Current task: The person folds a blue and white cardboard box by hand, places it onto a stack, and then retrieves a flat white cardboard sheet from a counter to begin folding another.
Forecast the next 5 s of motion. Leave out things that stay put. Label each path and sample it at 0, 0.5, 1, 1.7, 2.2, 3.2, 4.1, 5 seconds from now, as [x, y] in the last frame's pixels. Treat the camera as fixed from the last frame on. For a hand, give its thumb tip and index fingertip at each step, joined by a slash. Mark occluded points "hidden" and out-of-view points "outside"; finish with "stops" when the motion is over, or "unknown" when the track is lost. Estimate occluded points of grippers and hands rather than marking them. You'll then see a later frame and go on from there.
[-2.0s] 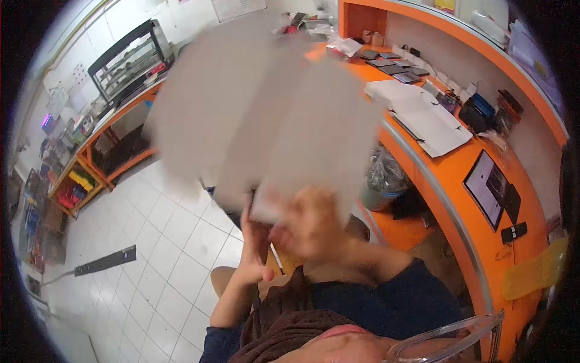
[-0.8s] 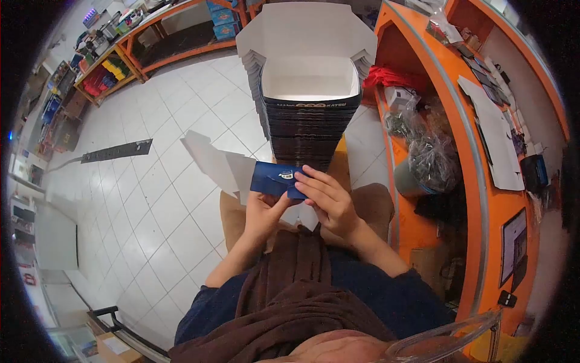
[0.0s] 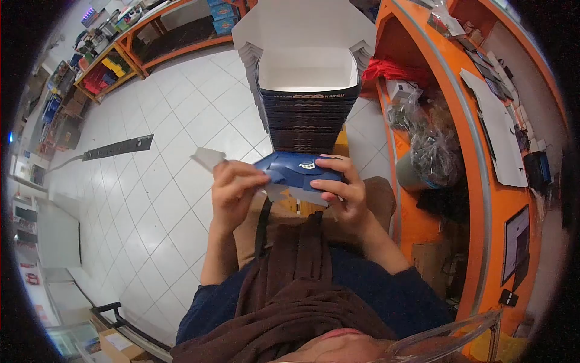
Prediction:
blue and white cardboard box: [281, 174] [270, 163] [236, 188] [251, 197] [279, 184] [261, 97] [316, 47] [313, 45]
left hand: [260, 185]/[265, 176] [306, 211]/[297, 190] [275, 208]/[254, 179] [280, 201]/[270, 188] [270, 223]/[243, 196] [165, 139]/[189, 112] [268, 91]/[255, 67] [270, 88]/[259, 57]
right hand: [320, 197]/[313, 185] [306, 202]/[307, 154] [285, 205]/[267, 180] [291, 210]/[285, 196] [316, 200]/[307, 184] [348, 182]/[340, 123] [359, 86]/[371, 61] [355, 91]/[364, 64]

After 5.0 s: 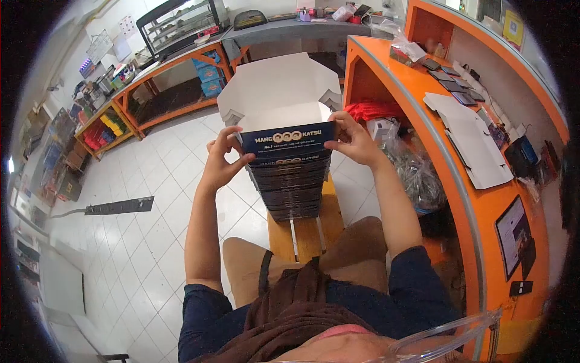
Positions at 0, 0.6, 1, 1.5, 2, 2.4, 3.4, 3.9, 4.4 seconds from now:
blue and white cardboard box: [470, 139] [470, 139] [470, 139] [470, 139] [472, 136] [467, 134] [244, 148] [262, 231] [263, 228]
left hand: [254, 157]/[241, 131] [251, 157]/[242, 138] [246, 126]/[242, 121] [239, 135]/[240, 129] [248, 286]/[373, 321] [218, 290]/[275, 340] [276, 223]/[264, 205] [235, 245]/[240, 239] [274, 236]/[272, 222]
right hand: [325, 148]/[328, 122] [325, 147]/[328, 133] [321, 116]/[320, 109] [318, 139]/[317, 112] [450, 144]/[459, 143] [472, 146]/[473, 153] [299, 257]/[287, 238] [293, 246]/[281, 237] [295, 245]/[289, 228]

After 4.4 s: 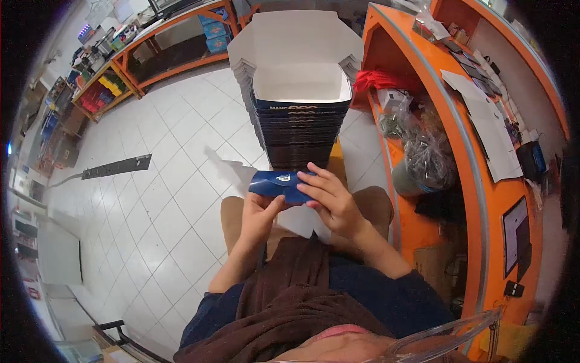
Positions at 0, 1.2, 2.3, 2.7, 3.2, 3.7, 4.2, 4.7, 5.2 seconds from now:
blue and white cardboard box: [270, 185] [269, 165] [247, 198] [257, 202] [280, 199] [291, 205] [246, 123] [305, 64] [303, 58]
left hand: [282, 195]/[280, 180] [306, 216]/[296, 202] [272, 201]/[268, 202] [278, 203]/[274, 195] [255, 221]/[228, 206] [288, 241]/[293, 206] [157, 143]/[177, 122] [253, 96]/[256, 85] [260, 100]/[248, 82]
right hand: [305, 206]/[300, 187] [300, 201]/[309, 161] [289, 205]/[290, 188] [293, 210]/[287, 196] [315, 213]/[307, 201] [320, 214]/[309, 204] [373, 177]/[342, 122] [346, 101]/[350, 78] [342, 97]/[355, 68]

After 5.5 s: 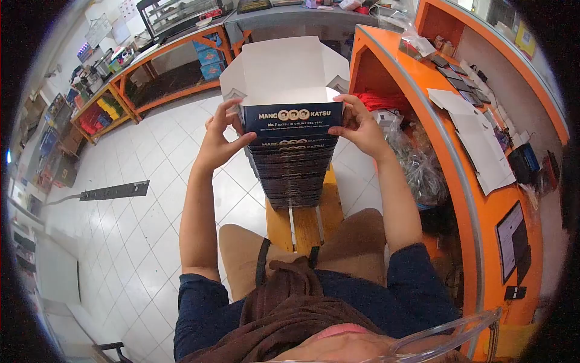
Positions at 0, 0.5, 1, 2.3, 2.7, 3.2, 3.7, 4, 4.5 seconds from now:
blue and white cardboard box: [290, 95] [289, 104] [290, 103] hidden [288, 107] stops
blue and white cardboard box: [475, 138] [475, 138] [475, 138] [299, 97] [259, 190] [262, 218] [264, 224] [271, 225] [277, 217]
left hand: [255, 135]/[244, 108] [257, 150]/[249, 132] [248, 122]/[251, 101] [268, 183]/[247, 145] [243, 233]/[237, 217] [258, 226]/[261, 216] [287, 237]/[275, 218] [247, 218]/[224, 202] [276, 231]/[270, 218]
right hand: [328, 132]/[334, 102] [332, 143]/[337, 128] [391, 90]/[398, 80] [307, 192]/[307, 158] [329, 194]/[326, 180] [294, 245]/[284, 227] [289, 239]/[280, 223] [305, 242]/[295, 234] [295, 237]/[289, 223]

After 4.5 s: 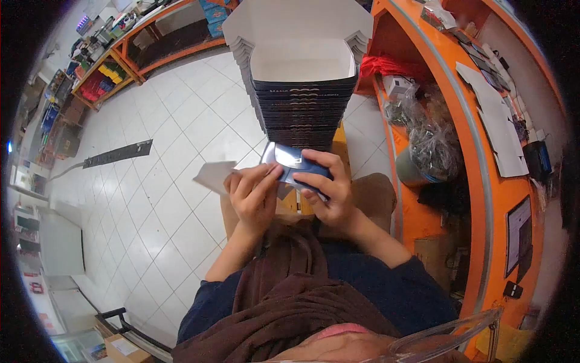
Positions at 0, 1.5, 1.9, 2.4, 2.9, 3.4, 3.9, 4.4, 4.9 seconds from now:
blue and white cardboard box: [283, 168] [252, 177] [262, 183] [283, 187] [289, 183] [294, 180] [257, 51] [302, 38] [303, 35]
left hand: [281, 185]/[275, 169] [277, 193]/[276, 194] [288, 204]/[282, 202] [247, 211]/[240, 176] [256, 226]/[265, 176] [293, 199]/[286, 163] [169, 92]/[193, 71] [244, 83]/[245, 70] [253, 75]/[240, 69]
right hand: [302, 191]/[297, 175] [294, 210]/[285, 188] [296, 209]/[297, 187] [318, 200]/[311, 188] [327, 197]/[319, 183] [317, 201]/[309, 175] [317, 147]/[368, 65] [354, 80]/[358, 60] [349, 75]/[362, 52]

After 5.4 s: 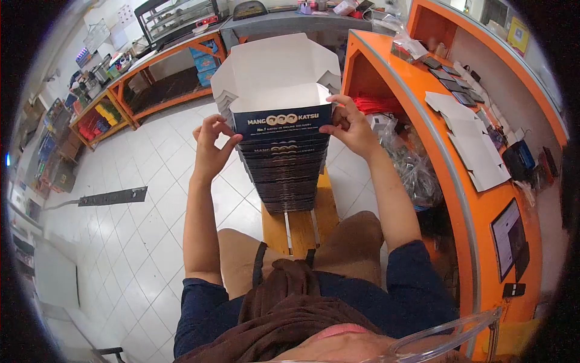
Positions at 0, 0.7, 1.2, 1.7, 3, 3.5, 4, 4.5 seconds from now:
left hand: [239, 136]/[227, 120] [240, 142]/[238, 124] [240, 129]/[237, 117] [241, 132]/[243, 126] [294, 267]/[289, 256] [301, 259]/[292, 251] [299, 258]/[292, 249] [300, 254]/[288, 248]
right hand: [321, 132]/[329, 99] [321, 138]/[331, 125] [321, 114]/[322, 100] [325, 109]/[322, 99] [323, 269]/[287, 268] [309, 279]/[288, 260] [309, 277]/[292, 259] [308, 275]/[291, 256]

